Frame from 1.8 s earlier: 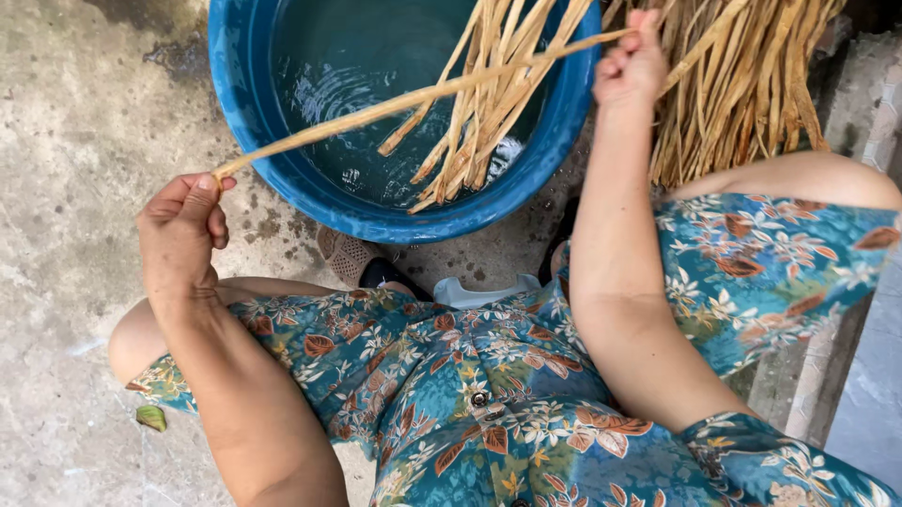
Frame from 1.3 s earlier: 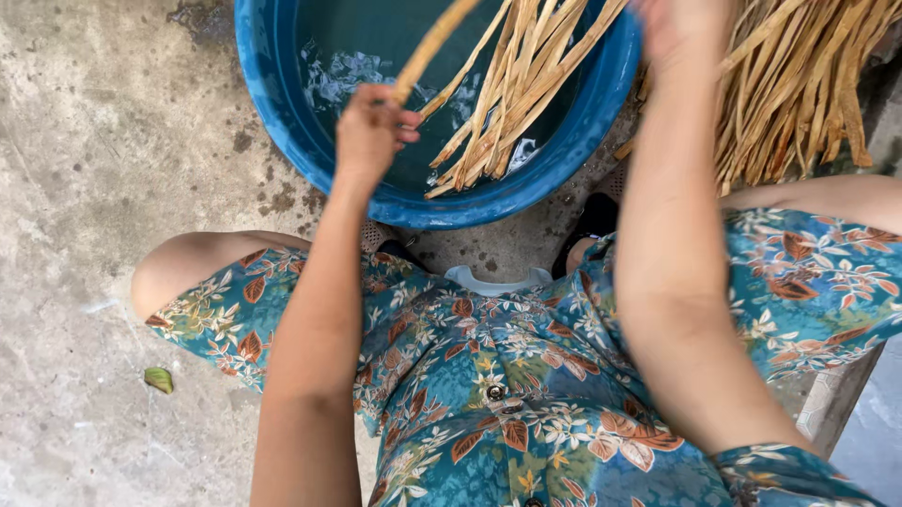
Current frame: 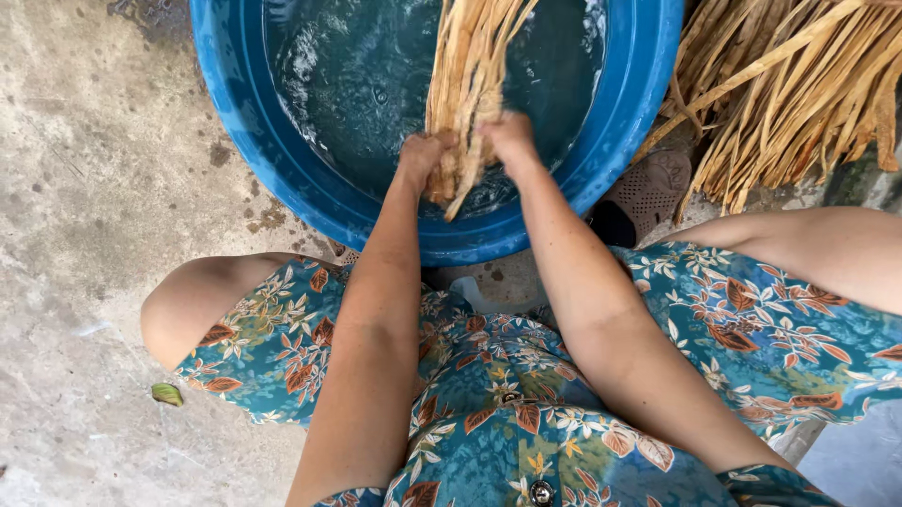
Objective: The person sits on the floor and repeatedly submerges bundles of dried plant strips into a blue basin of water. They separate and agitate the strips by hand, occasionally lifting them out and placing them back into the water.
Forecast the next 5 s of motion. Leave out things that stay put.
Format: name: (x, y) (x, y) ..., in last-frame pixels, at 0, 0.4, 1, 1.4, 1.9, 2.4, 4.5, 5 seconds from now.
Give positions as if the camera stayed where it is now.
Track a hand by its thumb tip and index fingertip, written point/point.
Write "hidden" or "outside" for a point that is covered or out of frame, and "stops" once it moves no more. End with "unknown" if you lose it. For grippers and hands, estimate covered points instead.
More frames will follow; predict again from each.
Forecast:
small bundle of dried plant strips: (465, 77) (458, 71) (454, 68) (445, 51) (470, 46) (432, 10) hidden outside
left hand: (455, 129)/(445, 139) (460, 156)/(452, 152) (467, 126)/(465, 114) (455, 114)/(451, 104) (475, 136)/(468, 115) (438, 127)/(416, 127) unknown
right hand: (468, 121)/(468, 112) (461, 145)/(461, 135) (467, 85)/(465, 77) (466, 100)/(466, 93) (465, 108)/(464, 106) (465, 147)/(474, 123) outside (513, 53)/(537, 52)

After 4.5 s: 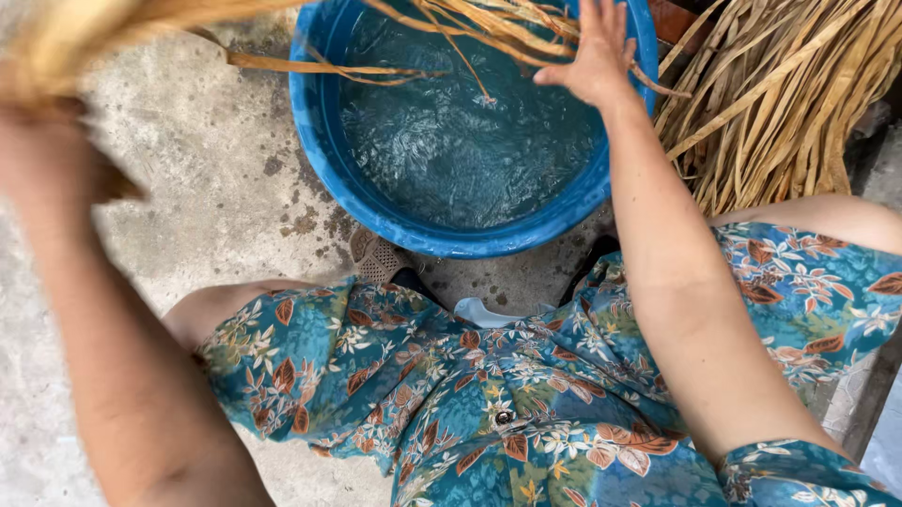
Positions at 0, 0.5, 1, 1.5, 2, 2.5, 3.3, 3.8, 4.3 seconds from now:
small bundle of dried plant strips: hidden (379, 62) (431, 125) (405, 151) (439, 137) (394, 133) (410, 136) (406, 192) (408, 44)
right hand: (541, 78)/outside (529, 134)/(549, 139) (417, 143)/(406, 158) (534, 104)/(516, 120) (459, 64)/(431, 77) (426, 86)/(367, 106) (469, 64)/(420, 72) (445, 115)/(441, 121) unknown

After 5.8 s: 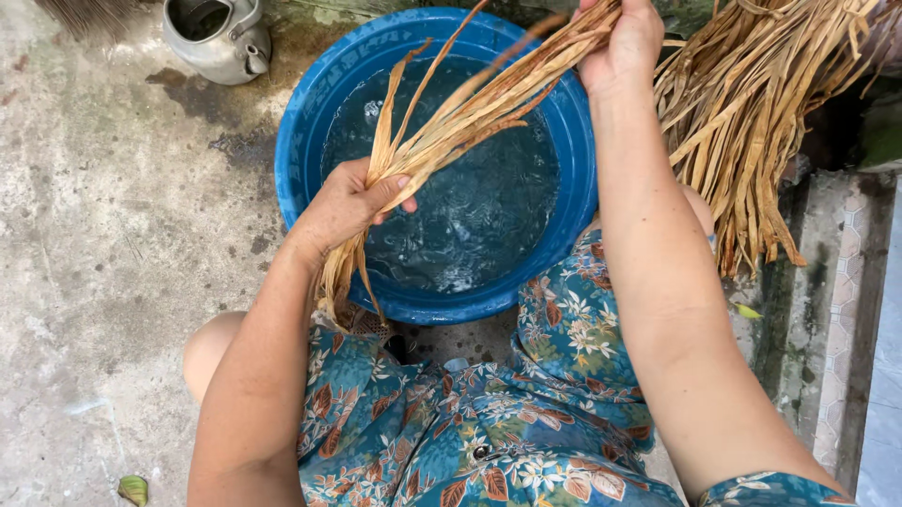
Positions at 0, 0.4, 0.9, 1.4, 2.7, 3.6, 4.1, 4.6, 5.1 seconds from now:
small bundle of dried plant strips: (451, 130) (384, 123) (366, 136) (389, 142) (374, 152) (377, 152) (373, 159) (346, 150) (388, 172)
left hand: (410, 176)/(417, 184) (358, 128)/(386, 155) (387, 143)/(389, 136) (419, 151)/(412, 158) (391, 173)/(389, 163) (389, 177)/(389, 167) (385, 185)/(387, 176) (361, 176)/(358, 167) (398, 179)/(403, 190)
right hand: outside (545, 45)/(557, 52) (491, 69)/(485, 71) (468, 75)/(466, 93) (542, 41)/(532, 52) (425, 116)/(427, 130) (525, 59)/(516, 73) (528, 69)/(507, 82) (473, 87)/(471, 103)

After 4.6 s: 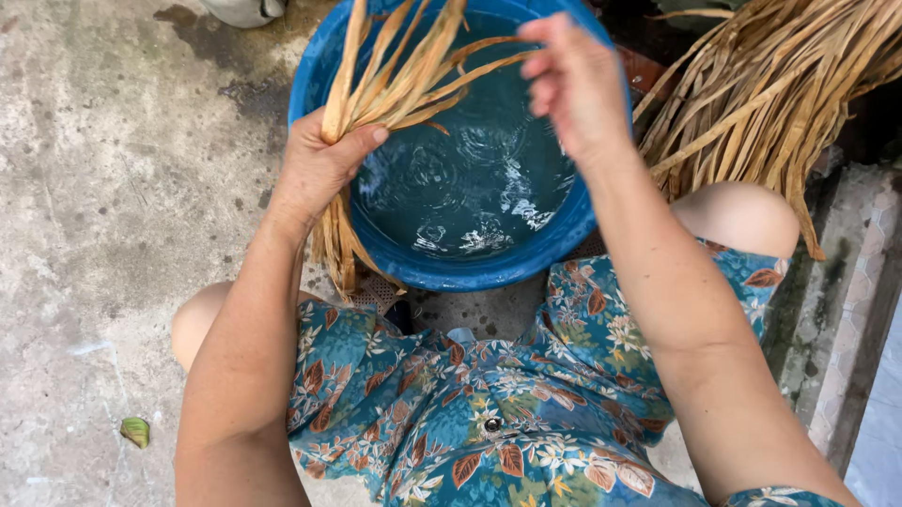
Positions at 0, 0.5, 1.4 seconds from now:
small bundle of dried plant strips: (369, 104) (410, 132) (379, 106)
left hand: (384, 133)/(381, 124) (421, 140)/(424, 153) (397, 133)/(395, 131)
right hand: (568, 31)/(544, 43) (507, 47)/(503, 65) (483, 87)/(466, 80)

